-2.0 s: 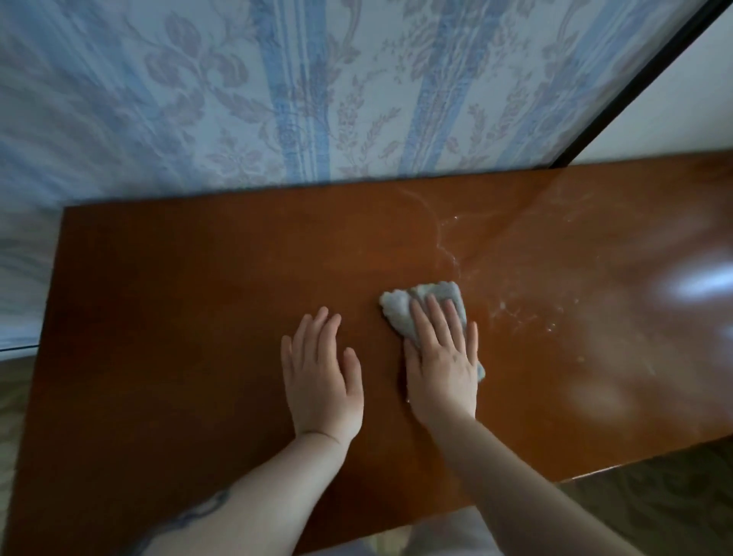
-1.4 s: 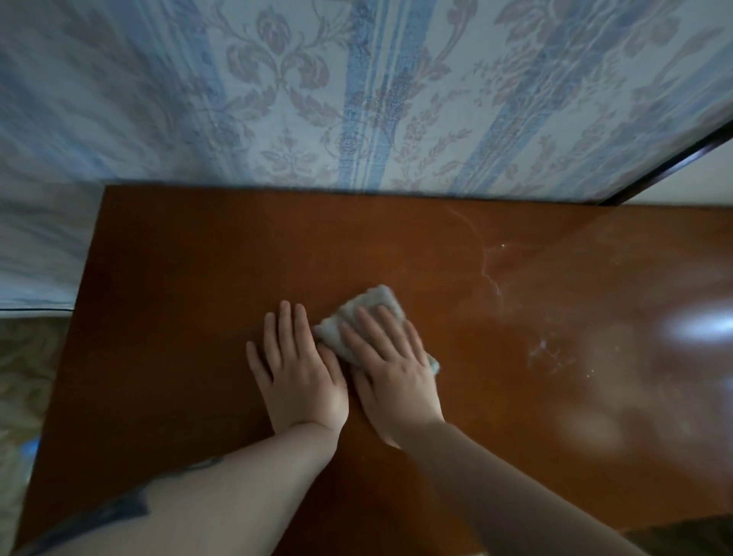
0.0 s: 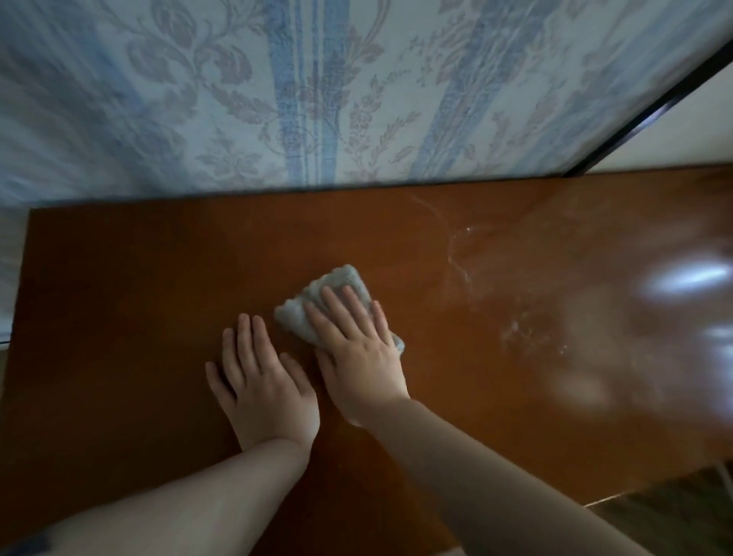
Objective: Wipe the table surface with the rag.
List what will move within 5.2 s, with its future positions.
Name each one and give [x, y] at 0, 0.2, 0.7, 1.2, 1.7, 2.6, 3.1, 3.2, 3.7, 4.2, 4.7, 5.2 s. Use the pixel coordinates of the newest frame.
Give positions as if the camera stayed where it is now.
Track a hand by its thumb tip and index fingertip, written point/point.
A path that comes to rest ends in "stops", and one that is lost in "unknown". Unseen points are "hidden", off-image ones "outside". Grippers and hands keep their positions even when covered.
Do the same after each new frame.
gray rag: [333, 306] [390, 282] [491, 354] [541, 410] [541, 407] [480, 362] [462, 320] [486, 295] [473, 250] [384, 249] [387, 238] [448, 229]
left hand: [278, 358]/[255, 325] [281, 355]/[255, 321] [367, 352]/[375, 313] [404, 354]/[403, 319] [404, 356]/[401, 320] [402, 310]/[385, 283] [398, 310]/[386, 283] [399, 311]/[384, 282] [405, 304]/[383, 282] [403, 309]/[377, 285] [401, 305]/[376, 287] [399, 312]/[384, 289]
right hand: [322, 341]/[314, 296] [382, 311]/[377, 271] [465, 370]/[483, 337] [500, 416]/[526, 386] [503, 411]/[534, 380] [462, 395]/[456, 353] [461, 358]/[437, 326] [487, 327]/[465, 296] [463, 279]/[453, 247] [397, 274]/[369, 246] [400, 261]/[367, 231] [447, 256]/[435, 220]

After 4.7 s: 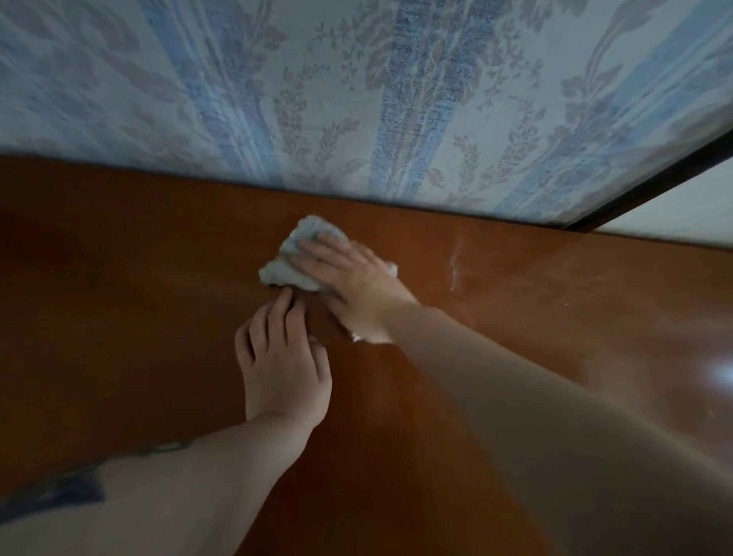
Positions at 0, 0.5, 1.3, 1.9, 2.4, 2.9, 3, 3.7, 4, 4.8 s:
gray rag: [316, 256] [393, 261] [489, 479] outside [506, 527] [470, 497] [512, 493] [506, 517] outside [637, 553]
left hand: [310, 334]/[295, 307] [309, 341]/[302, 311] [343, 374]/[362, 343] [417, 454]/[434, 409] [420, 453]/[431, 410] [421, 454]/[432, 408] [421, 449]/[432, 407] [424, 459]/[431, 409] [429, 461]/[434, 410] [424, 455]/[426, 408]
right hand: [327, 284]/[294, 243] [385, 291]/[381, 247] [458, 491]/[483, 455] [470, 554]/[503, 521] [471, 540]/[492, 493] [440, 535]/[432, 483] [493, 528]/[494, 478] [475, 553]/[479, 493] outside/[553, 532] [600, 555]/[635, 528]

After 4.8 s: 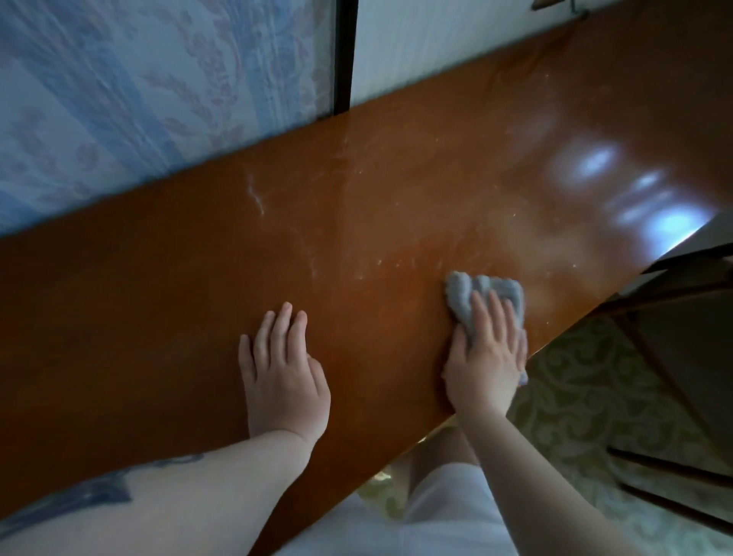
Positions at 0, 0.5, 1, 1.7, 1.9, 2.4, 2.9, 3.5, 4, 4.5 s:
gray rag: [487, 307] [491, 324] [380, 318] [370, 264] [470, 309] [487, 326] [390, 294] [319, 284] [297, 229] [297, 190]
left hand: [303, 349]/[298, 318] [304, 347]/[301, 320] [244, 296]/[230, 269] [243, 293]/[232, 267] [246, 294]/[233, 268] [245, 294]/[230, 267] [245, 294]/[230, 268] [242, 295]/[231, 269] [236, 281]/[224, 267] [234, 287]/[218, 267]
right hand: [468, 327]/[481, 294] [460, 342]/[480, 313] [356, 350]/[363, 309] [362, 292]/[359, 255] [446, 323]/[468, 292] [460, 332]/[480, 305] [372, 324]/[372, 286] [326, 314]/[301, 287] [309, 255]/[284, 233] [302, 221]/[281, 195]

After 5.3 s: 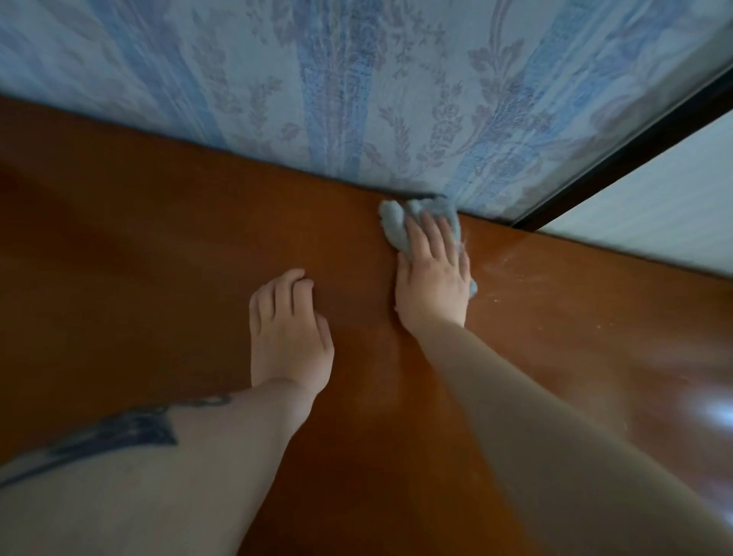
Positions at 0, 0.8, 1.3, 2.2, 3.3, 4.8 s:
gray rag: [424, 229] [355, 250] [484, 373] outside [584, 520] outside
left hand: [309, 311]/[306, 287] [310, 313]/[307, 291] [317, 314]/[322, 281] [469, 456]/[484, 421] [474, 457]/[477, 411] [486, 466]/[478, 413]
right hand: [408, 253]/[414, 216] [356, 279]/[342, 241] [455, 383]/[478, 352] [538, 553]/[574, 537] [557, 549]/[563, 500] outside

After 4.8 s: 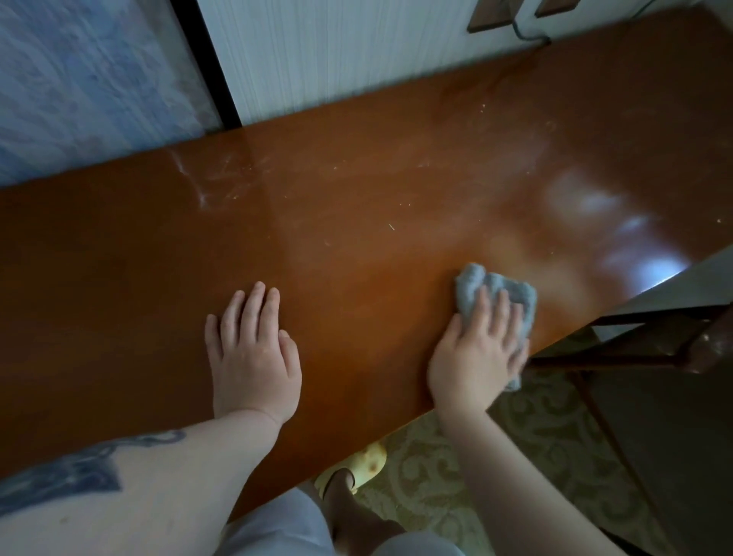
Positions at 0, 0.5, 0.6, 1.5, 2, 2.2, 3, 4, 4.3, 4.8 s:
gray rag: [496, 306] [450, 320] [350, 304] [377, 309] [324, 296] [361, 256] [243, 254] [214, 151] [160, 194] [199, 144]
left hand: [282, 325]/[271, 293] [280, 326]/[269, 294] [276, 327]/[269, 295] [277, 325]/[268, 296] [186, 291]/[166, 252] [169, 282]/[136, 256] [179, 276]/[145, 258] [179, 277]/[146, 262] [180, 278]/[147, 265] [179, 278]/[153, 266]
right hand: [463, 316]/[489, 288] [415, 341]/[429, 302] [338, 340]/[327, 301] [346, 331]/[359, 292] [299, 325]/[307, 285] [346, 280]/[350, 246] [258, 287]/[218, 276] [215, 178]/[199, 145] [182, 216]/[140, 195] [197, 168]/[178, 131]

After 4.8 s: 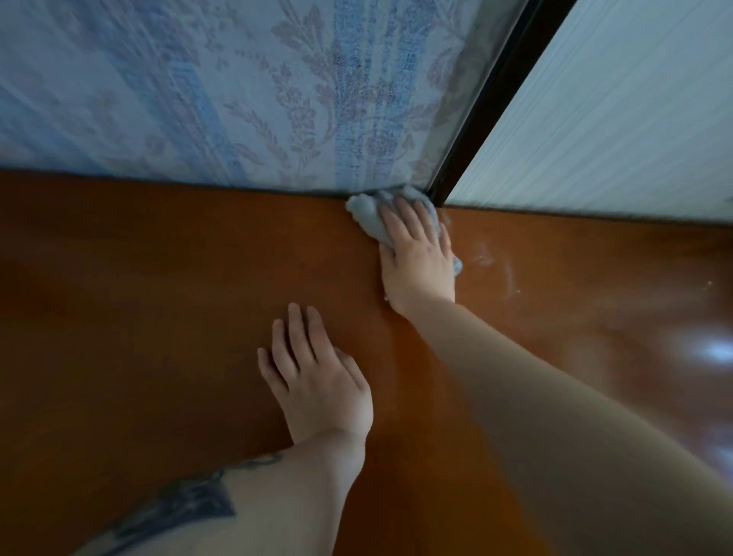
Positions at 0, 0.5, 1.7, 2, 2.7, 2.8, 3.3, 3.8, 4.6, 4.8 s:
gray rag: [400, 218] [450, 251] [483, 327] [487, 319] [530, 228] [508, 254] [471, 288] [533, 367] [541, 452] [622, 546]
left hand: [331, 349]/[308, 317] [334, 350]/[309, 318] [428, 331]/[411, 297] [428, 321]/[399, 292] [429, 319]/[399, 295] [433, 319]/[400, 296] [422, 314]/[404, 295] [468, 415]/[473, 368] [480, 426]/[495, 391] [499, 450]/[515, 415]
right hand: [387, 239]/[387, 197] [428, 280]/[434, 243] [487, 361]/[457, 320] [483, 359]/[463, 317] [514, 250]/[520, 216] [481, 281]/[484, 245] [456, 316]/[436, 281] [516, 395]/[520, 348] [514, 479]/[518, 430] [577, 537]/[607, 508]

